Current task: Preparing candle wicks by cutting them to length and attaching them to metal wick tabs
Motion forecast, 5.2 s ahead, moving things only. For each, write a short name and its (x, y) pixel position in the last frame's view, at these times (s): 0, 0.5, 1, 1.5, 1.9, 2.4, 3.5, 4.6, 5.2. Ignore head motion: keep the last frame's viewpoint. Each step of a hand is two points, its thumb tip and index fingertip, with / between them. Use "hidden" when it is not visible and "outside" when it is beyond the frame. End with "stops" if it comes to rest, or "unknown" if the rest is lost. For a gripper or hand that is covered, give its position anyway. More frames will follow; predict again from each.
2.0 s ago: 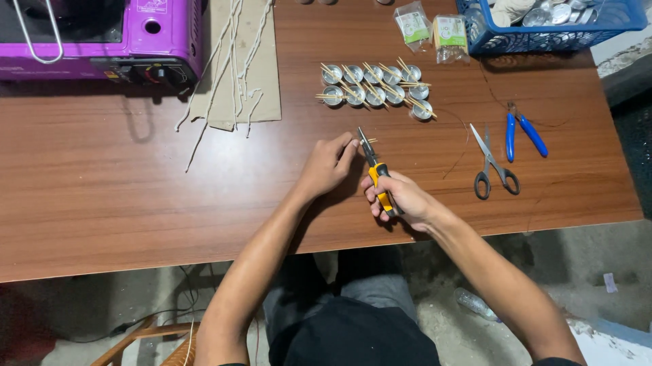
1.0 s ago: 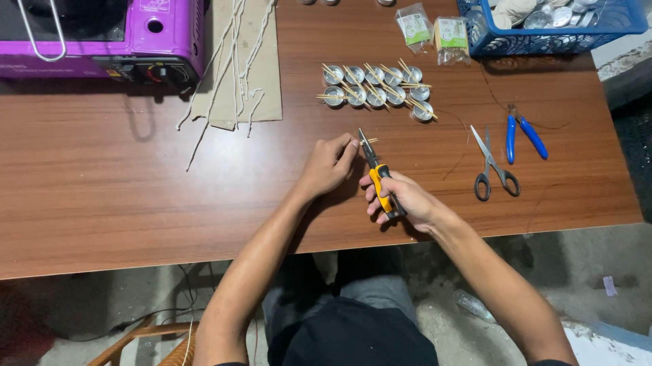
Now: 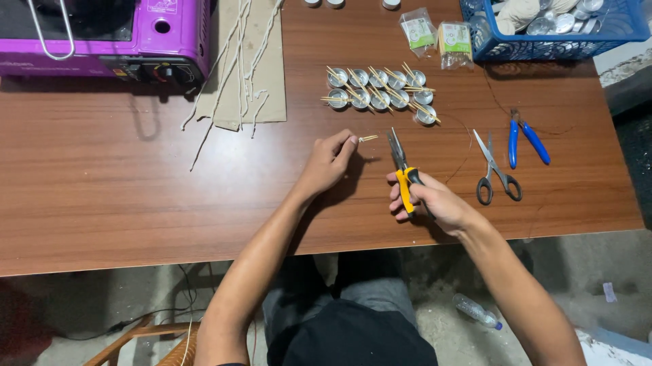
yellow and black needle-nose pliers: (404, 173) (395, 138) (387, 140) (391, 136) (392, 134) (417, 135) (412, 144) (416, 148) (423, 149)
toothpick pair with wick: (366, 138) (372, 149) (368, 150) (369, 153) (370, 153) (370, 152) (366, 145) (369, 153) (369, 142)
left hand: (354, 139)/(354, 152) (360, 148)/(354, 162) (360, 149)/(353, 163) (366, 154)/(358, 169) (365, 151)/(357, 166) (362, 150)/(356, 167) (357, 144)/(347, 161) (359, 150)/(352, 168) (358, 144)/(353, 159)
right hand: (408, 200)/(390, 181) (368, 153)/(381, 140) (367, 155)/(374, 143) (369, 154)/(374, 145) (370, 151)/(376, 144) (409, 153)/(399, 125) (419, 145)/(412, 125) (419, 135)/(421, 133) (419, 136)/(425, 130)

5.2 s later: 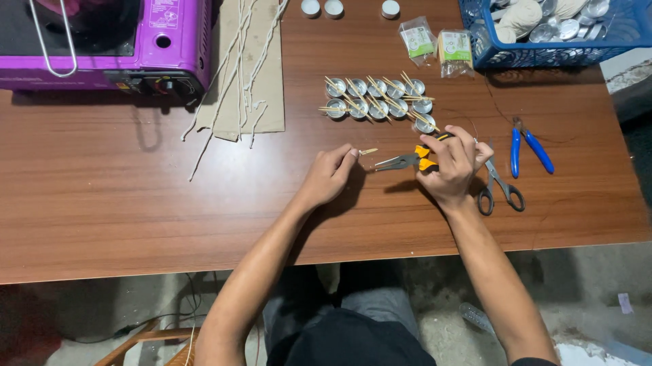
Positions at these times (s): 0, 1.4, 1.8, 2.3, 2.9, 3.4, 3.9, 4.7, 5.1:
yellow and black needle-nose pliers: (421, 159) (402, 145) (408, 144) (409, 144) (406, 142) (407, 160) (416, 172) (393, 167) (389, 168)
toothpick pair with wick: (366, 151) (367, 151) (367, 148) (371, 148) (366, 147) (354, 141) (367, 151) stops
left hand: (355, 154)/(350, 169) (356, 155)/(357, 167) (359, 160)/(358, 152) (354, 161)/(360, 146) (359, 159)/(362, 155) (348, 149)/(355, 146) (361, 158)/(368, 153) stops
right hand: (417, 146)/(422, 140) (365, 149)/(384, 143) (371, 143)/(393, 139) (374, 145)/(396, 141) (372, 142)/(392, 137) (398, 170)/(408, 153) (399, 178)/(399, 189) (387, 183)/(397, 194) (382, 184)/(397, 196)

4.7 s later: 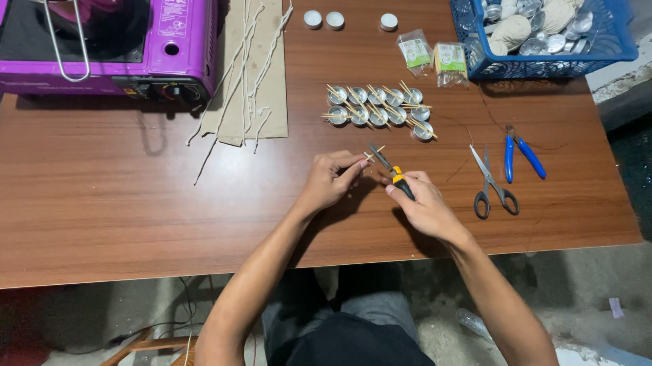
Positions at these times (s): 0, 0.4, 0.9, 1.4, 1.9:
right hand: (389, 188)/(399, 199) (385, 189)/(399, 200) (381, 186)/(395, 200) (378, 187)/(394, 202) (382, 188)/(372, 188)

